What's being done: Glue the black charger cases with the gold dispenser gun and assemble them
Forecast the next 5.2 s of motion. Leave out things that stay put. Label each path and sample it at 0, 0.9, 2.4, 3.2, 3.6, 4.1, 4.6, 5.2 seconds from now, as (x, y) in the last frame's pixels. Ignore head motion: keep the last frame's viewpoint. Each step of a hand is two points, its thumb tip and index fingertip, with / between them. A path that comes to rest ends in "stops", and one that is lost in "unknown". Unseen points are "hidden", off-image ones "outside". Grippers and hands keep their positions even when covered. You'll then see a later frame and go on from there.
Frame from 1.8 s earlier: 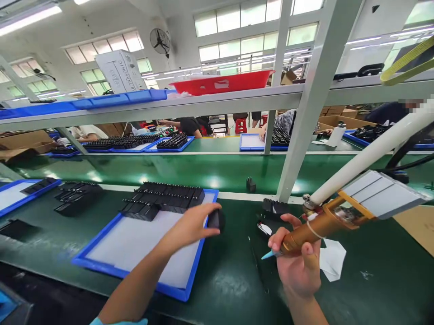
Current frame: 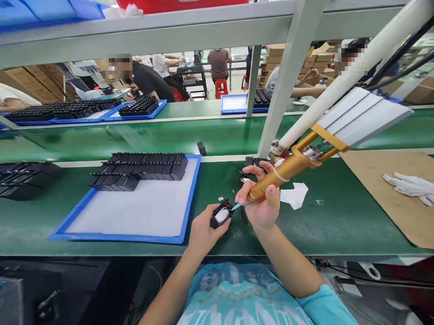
gold dispenser gun: (307, 155) (302, 153) (313, 158) (313, 153) (312, 151) (310, 148) (305, 157) (297, 152)
left hand: (227, 219)/(222, 209) (235, 217)/(231, 205) (172, 142)/(167, 140) (224, 180)/(227, 177) (226, 209)/(228, 203) (227, 208)/(230, 207) (228, 210)/(231, 210) (227, 213)/(230, 209)
right hand: (270, 185)/(261, 167) (262, 186)/(257, 165) (285, 181)/(273, 167) (281, 180)/(277, 167) (278, 179)/(276, 164) (278, 179)/(276, 164) (278, 178)/(273, 167) (280, 171)/(280, 159)

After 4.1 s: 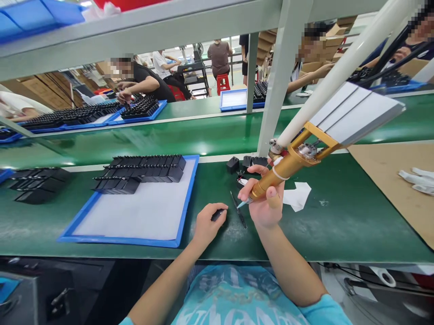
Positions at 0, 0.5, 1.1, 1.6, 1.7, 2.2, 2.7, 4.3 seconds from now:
gold dispenser gun: (305, 153) (300, 162) (293, 155) (288, 151) (287, 150) (285, 151) (287, 152) (323, 141)
left hand: (224, 213)/(228, 211) (225, 215)/(229, 215) (225, 217)/(228, 213) (226, 220)/(226, 210) (225, 219)/(223, 209) (224, 218)/(222, 209) (226, 217)/(221, 206) (223, 217)/(221, 204)
right hand: (270, 187)/(269, 170) (271, 186)/(266, 173) (274, 177)/(275, 163) (271, 177)/(276, 162) (271, 177)/(275, 162) (271, 177)/(276, 162) (271, 176)/(275, 163) (280, 167)/(287, 163)

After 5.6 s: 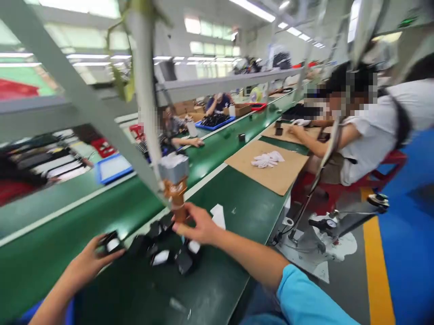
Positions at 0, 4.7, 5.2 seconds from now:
gold dispenser gun: (176, 187) (164, 175) (164, 175)
black charger case: (111, 245) hidden (128, 268)

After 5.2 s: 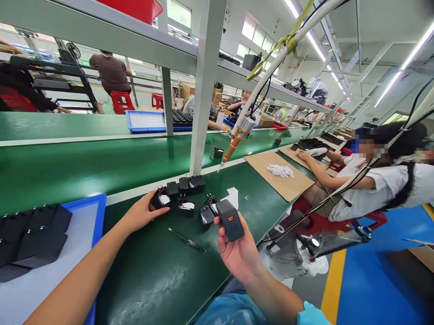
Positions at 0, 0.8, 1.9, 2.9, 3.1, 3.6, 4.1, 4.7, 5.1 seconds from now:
black charger case: (230, 220) (229, 218) (213, 234) (179, 260) (165, 272) (162, 274) outside outside outside
black charger case: (218, 153) (218, 153) (218, 153) (218, 153) (218, 153) (149, 166) (107, 193) (138, 262) (148, 275)
left hand: (171, 207)/(159, 191) (171, 207)/(161, 191) (171, 207)/(160, 192) (162, 213)/(159, 190) (147, 273)/(147, 240) (172, 273)/(150, 248) unknown
right hand: (234, 210)/(221, 215) (227, 216)/(215, 218) (224, 223)/(216, 220) (175, 269)/(174, 250) (160, 292)/(157, 271) (148, 168)/(150, 159) (115, 199)/(103, 183) (154, 258)/(135, 244) (168, 259)/(156, 228)

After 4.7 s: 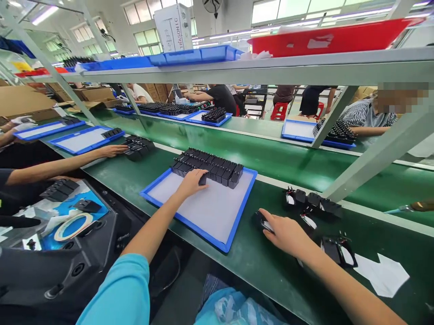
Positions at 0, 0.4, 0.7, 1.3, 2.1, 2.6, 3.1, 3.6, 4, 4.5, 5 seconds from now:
gold dispenser gun: (420, 207) (420, 207) (420, 207) outside outside outside outside outside outside outside outside
black charger case: (261, 222) (266, 235) (266, 235) (269, 239) (263, 238) (276, 247) (279, 251) (282, 248) (287, 253) (266, 241) (268, 235)
left hand: (209, 186)/(209, 173) (214, 188)/(211, 173) (268, 252)/(254, 214) (266, 253)/(272, 225) (265, 246)/(263, 232) (278, 255)/(277, 240) (282, 259)/(280, 243) (287, 257)/(285, 239) (294, 258)/(292, 241) (271, 250)/(268, 235) (265, 235)/(272, 231)
right hand: (268, 229)/(261, 211) (284, 241)/(282, 213) outside (398, 214)/(426, 202) (433, 291)/(416, 252) (427, 272)/(364, 227) (429, 269)/(366, 225) (414, 260)/(358, 213) (414, 262)/(351, 229) (429, 265)/(372, 216) (429, 261)/(384, 218)

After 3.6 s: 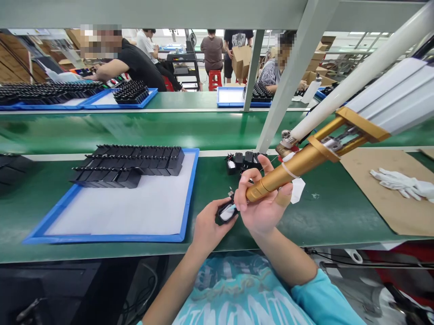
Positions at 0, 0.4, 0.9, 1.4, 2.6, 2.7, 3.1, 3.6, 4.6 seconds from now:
gold dispenser gun: (328, 144) (327, 143) (332, 141) (341, 141) (339, 139) (338, 137) (334, 137) (335, 140) (332, 138)
black charger case: (227, 211) (230, 213) (217, 211) (217, 205) (219, 209) (219, 209) (223, 215) (207, 209) hidden
left hand: (233, 215)/(229, 202) (237, 213)/(234, 201) (223, 215)/(219, 204) (216, 206)/(221, 199) (213, 194)/(217, 195) (210, 193)/(219, 194) (207, 201)/(221, 196) (201, 196)/(204, 192) (210, 144)/(199, 127)
right hand: (292, 180)/(262, 159) (291, 182)/(258, 175) (301, 178)/(272, 157) (303, 175)/(281, 155) (299, 173)/(282, 162) (298, 172)/(284, 160) (297, 170)/(283, 157) (297, 170)/(283, 155) (291, 171)/(280, 157)

